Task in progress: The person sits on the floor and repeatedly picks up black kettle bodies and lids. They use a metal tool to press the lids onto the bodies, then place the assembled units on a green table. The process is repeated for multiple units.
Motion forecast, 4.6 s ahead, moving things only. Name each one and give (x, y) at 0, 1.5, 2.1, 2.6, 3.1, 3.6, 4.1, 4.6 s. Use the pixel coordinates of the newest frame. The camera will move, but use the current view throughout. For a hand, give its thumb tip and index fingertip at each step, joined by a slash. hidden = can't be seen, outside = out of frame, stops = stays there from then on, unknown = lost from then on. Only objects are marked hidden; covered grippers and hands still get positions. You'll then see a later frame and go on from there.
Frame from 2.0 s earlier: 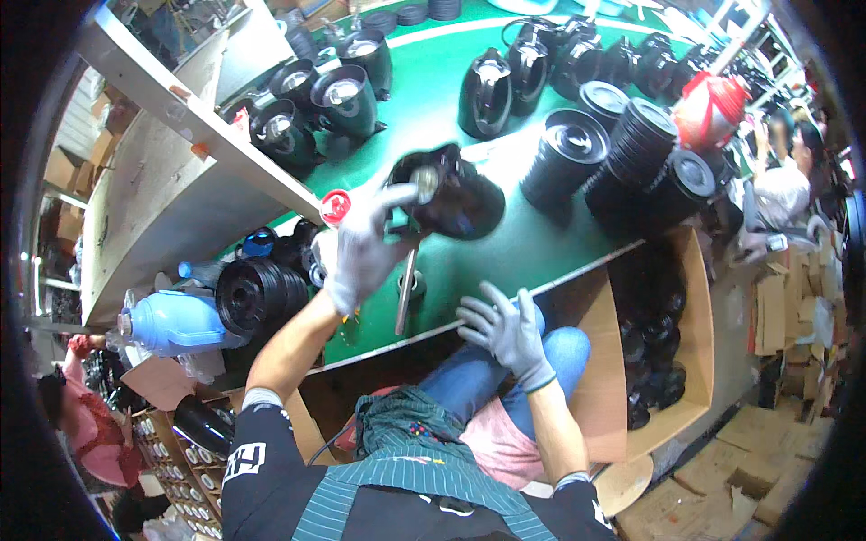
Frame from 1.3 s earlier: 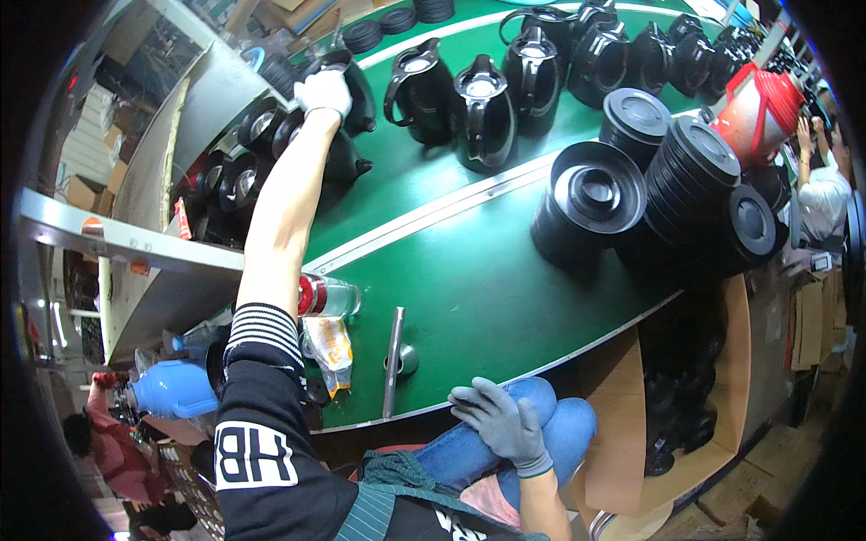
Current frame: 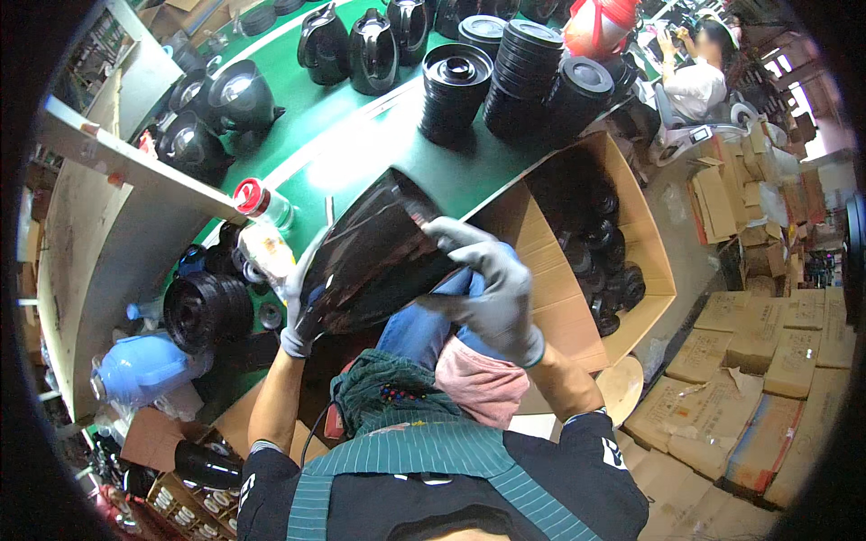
black kettle body: (372, 257) (394, 317) (406, 333) (402, 330) (404, 327) (419, 329) (466, 337) (456, 353)
round black lid: (456, 68) (456, 312) (485, 320) (484, 316) (485, 320) (504, 326) (548, 334) (475, 327)
metal T-handle wrench: (330, 216) (330, 216) (330, 216) (330, 216) (330, 216) (330, 216) (330, 216) (335, 233)
left hand: (335, 274)/(322, 236) (386, 336)/(398, 316) (358, 337)/(379, 318) (362, 337)/(367, 306) (365, 336)/(378, 310) (371, 334)/(372, 291) (429, 338)/(427, 303) (351, 237)/(333, 212)
right hand: (420, 303)/(444, 268) (469, 380)/(470, 338) (489, 305)/(483, 285) (496, 294)/(469, 275) (491, 298)/(464, 289) (505, 317)/(490, 275) (557, 329)/(535, 292) (493, 305)/(476, 279)

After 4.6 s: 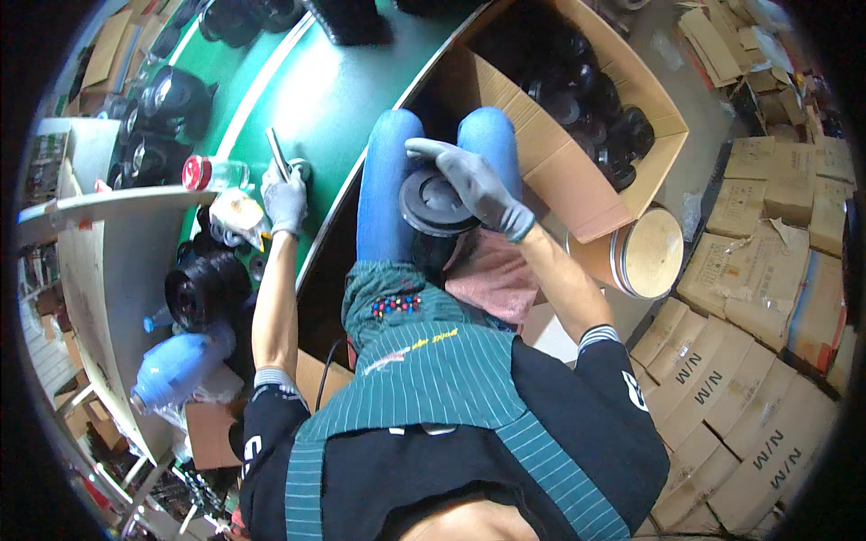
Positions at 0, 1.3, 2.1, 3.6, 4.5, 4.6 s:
black kettle body: (437, 237) (429, 276) stops
round black lid: (440, 200) (428, 248) stops
metal T-handle wrench: (286, 168) (426, 205) (422, 229) (424, 222) (411, 230) (416, 224)
left hand: (304, 164)/(282, 151) (432, 125)/(448, 103) (350, 87)/(362, 89) (440, 245)/(396, 251) (415, 169)/(430, 185) (429, 180)/(426, 198)
right hand: (435, 164)/(414, 146) (478, 268)/(485, 270) (486, 103)/(401, 97) (469, 115)/(474, 161) (491, 305)/(502, 300) (488, 318)/(514, 295)

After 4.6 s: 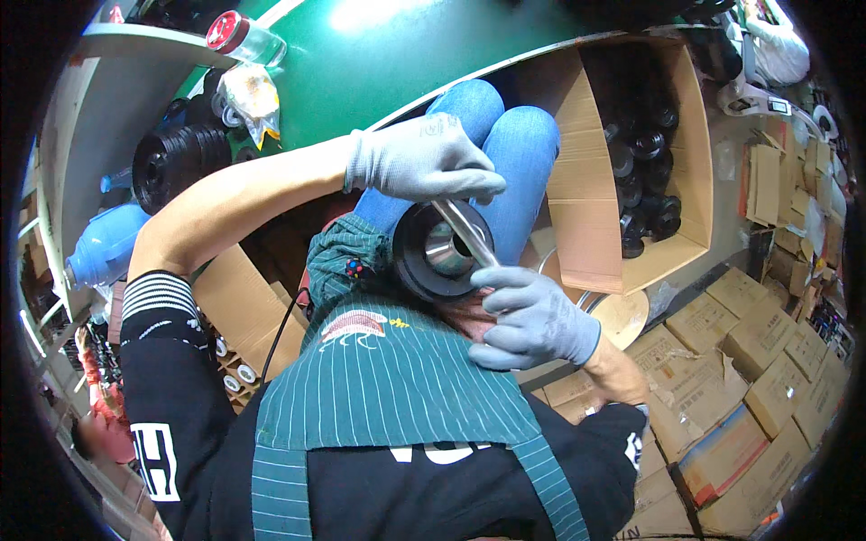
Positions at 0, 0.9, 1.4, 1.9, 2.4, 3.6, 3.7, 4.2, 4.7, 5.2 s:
black kettle body: (430, 268) (430, 268) (433, 242) (435, 145) outside outside stops
black kettle body: hidden hidden outside outside outside outside outside (397, 110) (474, 173) (385, 121)
round black lid: (442, 250) (442, 250) (453, 214) (519, 111) outside hidden hidden hidden hidden hidden
metal T-handle wrench: (460, 233) (445, 202) (343, 79) stops
left hand: (498, 192)/(476, 199) (472, 111)/(465, 143) (349, 93)/(334, 81) (375, 213)/(343, 174) (355, 16)/outside outside outside (287, 123)/(324, 95) (367, 183)/(373, 131) (332, 111)/(333, 84)
right hand: (475, 350)/(509, 340) (442, 310)/(450, 277) (436, 268)/(473, 209) (570, 160)/(538, 128) (519, 68)/(457, 56) (459, 90)/(424, 77) (453, 92)/(421, 80) (422, 178)/(416, 111) (521, 222)/(558, 169) (462, 175)/(478, 140)

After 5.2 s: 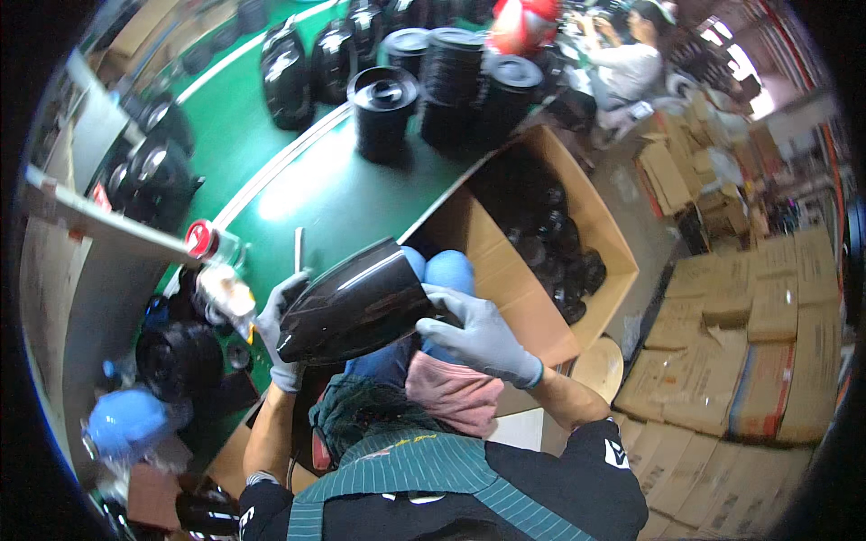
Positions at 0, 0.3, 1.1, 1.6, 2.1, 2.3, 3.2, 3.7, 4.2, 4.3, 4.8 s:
black kettle body: (355, 304) (307, 307) (358, 314) (374, 352) (381, 375) (385, 376) (396, 365) (399, 368) (422, 378) (441, 373) (441, 386)
round black lid: (383, 89) (383, 89) (405, 282) (443, 348) (442, 369) (450, 362) (474, 350) (480, 354) (490, 353) (496, 330) (435, 369)
metal T-handle wrench: (299, 257) (299, 257) (299, 257) (299, 257) (299, 257) (299, 257) (299, 257) (299, 257) (299, 257) (299, 257) (312, 269)
left hand: (307, 303)/(300, 281) (310, 340)/(314, 314) (355, 346)/(358, 305) (376, 373)/(379, 334) (386, 400)/(396, 357) (356, 377)/(373, 344) (338, 348)/(343, 319) (336, 338)/(337, 310) (378, 366)/(383, 330) (400, 376)/(403, 343) (311, 283)/(303, 260)
right hand: (420, 326)/(420, 298) (400, 122)/(420, 117) (430, 344)/(418, 274) (454, 395)/(454, 363) (462, 416)/(453, 387) (466, 401)/(455, 368) (476, 320)/(454, 305) (486, 341)/(469, 291) (496, 328)/(468, 308) (505, 315)/(480, 296) (463, 319)/(451, 289)

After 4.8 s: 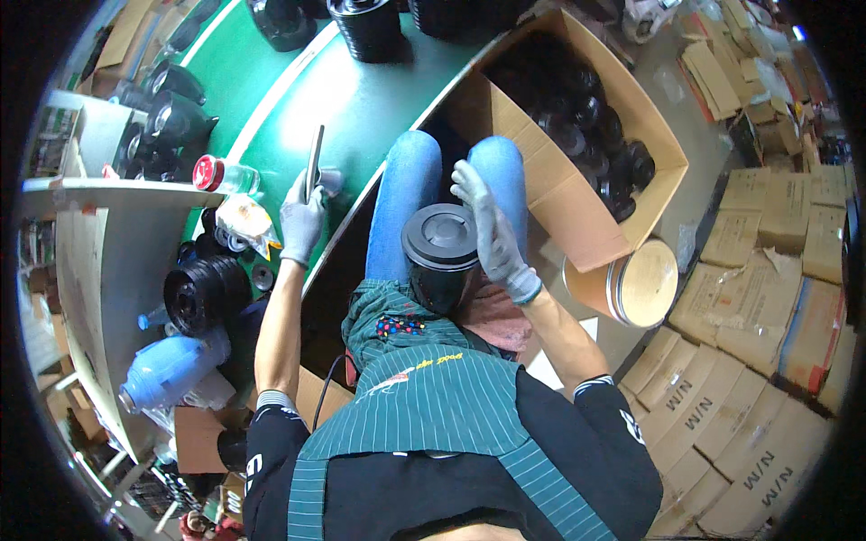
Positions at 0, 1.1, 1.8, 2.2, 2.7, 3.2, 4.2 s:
metal T-handle wrench: (317, 173) (433, 235) (443, 217) (427, 252) (429, 240) (431, 230) (432, 252)
left hand: (324, 190)/(314, 170) (419, 180)/(433, 152) (516, 172)/(533, 150) (433, 261)/(400, 254) (437, 242)/(403, 239) (431, 251)/(397, 262) (436, 175)/(440, 212)
right hand: (475, 198)/(463, 170) (497, 297)/(507, 303) (419, 241)/(380, 266) (478, 126)/(414, 129) (456, 123)/(401, 120) (454, 149)/(451, 166) (497, 321)/(502, 325)

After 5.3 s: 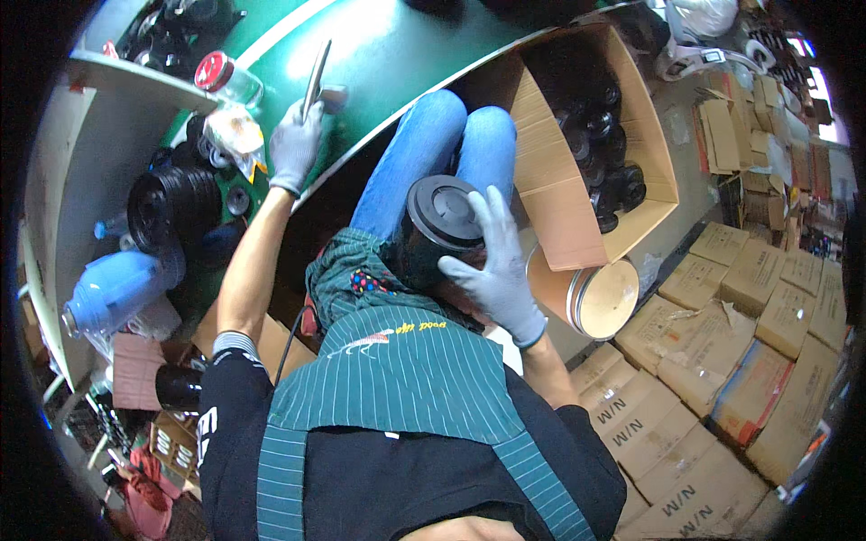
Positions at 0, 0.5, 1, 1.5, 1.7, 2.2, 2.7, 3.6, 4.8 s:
black kettle body: (433, 243) (419, 231) (426, 230) (432, 223) (424, 226) (433, 150) outside outside outside
black kettle body: hidden outside outside outside outside outside outside outside (345, 133)
round black lid: (448, 212) (440, 199) (444, 192) (444, 187) (443, 191) (495, 114) hidden hidden hidden
left hand: (318, 105)/(314, 106) (335, 123)/(310, 94) (659, 521)/(686, 501) (608, 520)/(642, 515) (569, 445)/(609, 441) (380, 226)/(376, 181) outside outside (314, 166)/(304, 128)
right hand: (441, 265)/(478, 197) (421, 233)/(454, 186) (428, 221)/(461, 178) (424, 225)/(460, 174) (427, 225)/(455, 179) (519, 154)/(509, 129) (522, 126)/(464, 116) (487, 121)/(435, 118) (401, 173)/(419, 124)

